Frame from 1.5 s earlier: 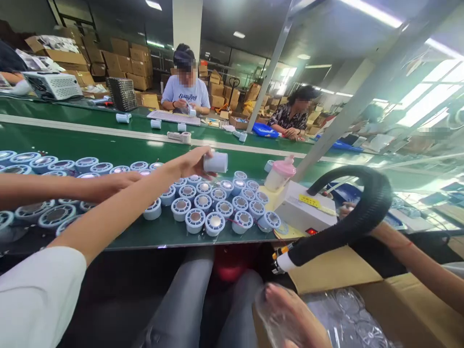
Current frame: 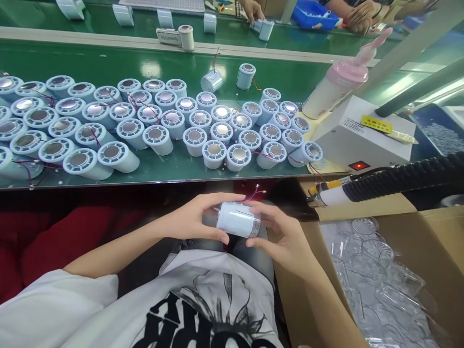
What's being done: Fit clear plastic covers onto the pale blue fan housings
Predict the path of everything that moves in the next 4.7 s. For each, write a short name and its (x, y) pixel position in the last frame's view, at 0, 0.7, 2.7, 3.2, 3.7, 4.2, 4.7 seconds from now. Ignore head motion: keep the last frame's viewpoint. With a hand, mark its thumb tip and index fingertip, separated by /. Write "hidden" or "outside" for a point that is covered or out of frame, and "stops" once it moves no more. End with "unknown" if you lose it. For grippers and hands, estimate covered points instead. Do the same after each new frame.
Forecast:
pale blue fan housing: (236, 219) (235, 227) hidden (172, 40) stops
clear plastic cover: (246, 221) (245, 229) hidden (174, 47) stops
pale blue fan housing: (157, 138) (157, 138) (157, 138) (157, 138) (146, 136) (199, 212) (210, 221)
clear plastic cover: hidden hidden hidden hidden hidden (268, 247) (235, 212)
left hand: (228, 243)/(246, 197) (223, 250)/(246, 206) unknown
right hand: (246, 241)/(248, 211) (253, 227)/(248, 215) (359, 240)/(353, 243) unknown

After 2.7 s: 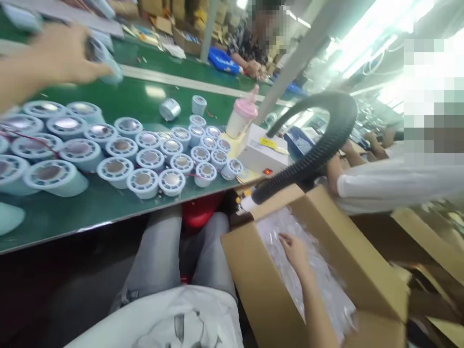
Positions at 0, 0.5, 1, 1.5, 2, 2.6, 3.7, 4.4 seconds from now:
pale blue fan housing: (57, 178) (57, 178) (32, 188) (124, 268) (144, 272) (161, 257) (159, 270) (162, 272)
clear plastic cover: hidden hidden hidden (212, 272) (178, 248) (175, 253) (174, 265) (176, 267)

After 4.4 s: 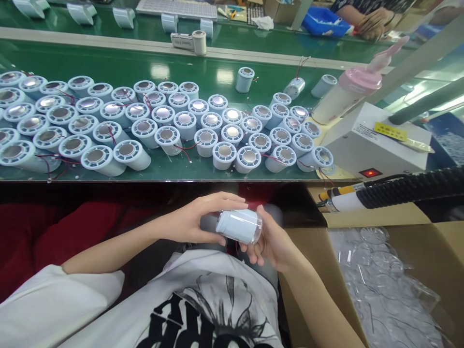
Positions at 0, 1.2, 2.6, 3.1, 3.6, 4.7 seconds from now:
pale blue fan housing: (237, 225) (306, 210) hidden (206, 65) stops
clear plastic cover: (247, 227) (314, 219) hidden (204, 66) stops
pale blue fan housing: (168, 140) (168, 140) (168, 140) (168, 140) (169, 150) (245, 213)
left hand: (225, 247)/(249, 208) (311, 211)/(310, 200) unknown
right hand: (250, 203)/(237, 232) (297, 227)/(316, 212) unknown

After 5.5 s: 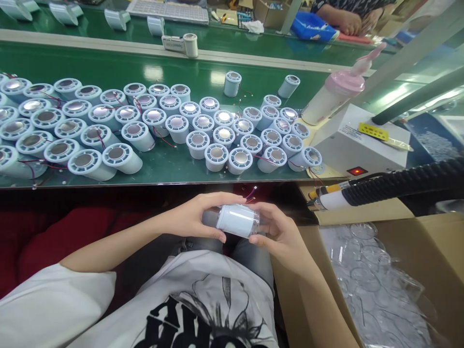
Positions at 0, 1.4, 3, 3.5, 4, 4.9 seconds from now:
pale blue fan housing: (236, 221) (231, 218) (250, 85) stops
clear plastic cover: (248, 223) (238, 220) (249, 88) stops
pale blue fan housing: (122, 159) (122, 159) (122, 159) (132, 155) (204, 187) (232, 215)
clear plastic cover: hidden hidden hidden hidden (365, 237) (245, 220)
left hand: (223, 244)/(246, 200) (226, 231)/(239, 199) (143, 119)/(116, 136) (142, 155)/(123, 152) (200, 170)/(211, 177) (234, 236)/(244, 203)
right hand: (248, 236)/(249, 209) (238, 241)/(241, 212) unknown

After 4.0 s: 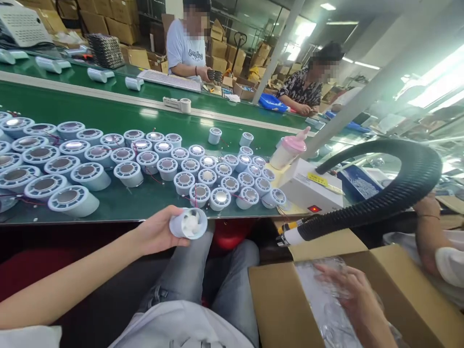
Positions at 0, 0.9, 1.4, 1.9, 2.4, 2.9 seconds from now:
pale blue fan housing: (188, 224) (213, 253) (217, 257) (215, 263) (214, 267) (214, 270)
clear plastic cover: (330, 274) (225, 258) (228, 261) (228, 267) (226, 271) (227, 273)
left hand: (187, 210)/(196, 216) (214, 277)/(226, 241) (212, 278)/(226, 236) (206, 287)/(226, 242) (203, 291)/(226, 246) (199, 295)/(225, 251)
right hand: (327, 273)/(314, 276) (232, 250)/(231, 264) (227, 278)/(227, 255) (227, 280)/(228, 252) (232, 265)/(228, 253) (231, 248)/(221, 266)

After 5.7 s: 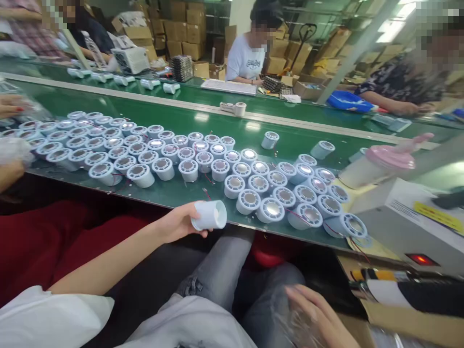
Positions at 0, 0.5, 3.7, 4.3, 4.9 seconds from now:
pale blue fan housing: (209, 215) (254, 255) (119, 146) stops
clear plastic cover: (294, 314) (279, 271) hidden (260, 261) (267, 267)
pale blue fan housing: (188, 170) (188, 170) (180, 164) (244, 251) (257, 260)
left hand: (202, 217)/(212, 211) (267, 267)/(269, 250) (184, 166)/(180, 162) (252, 264)/(255, 245) (256, 278)/(265, 244)
right hand: (302, 332)/(290, 288) (268, 278)/(273, 281) unknown

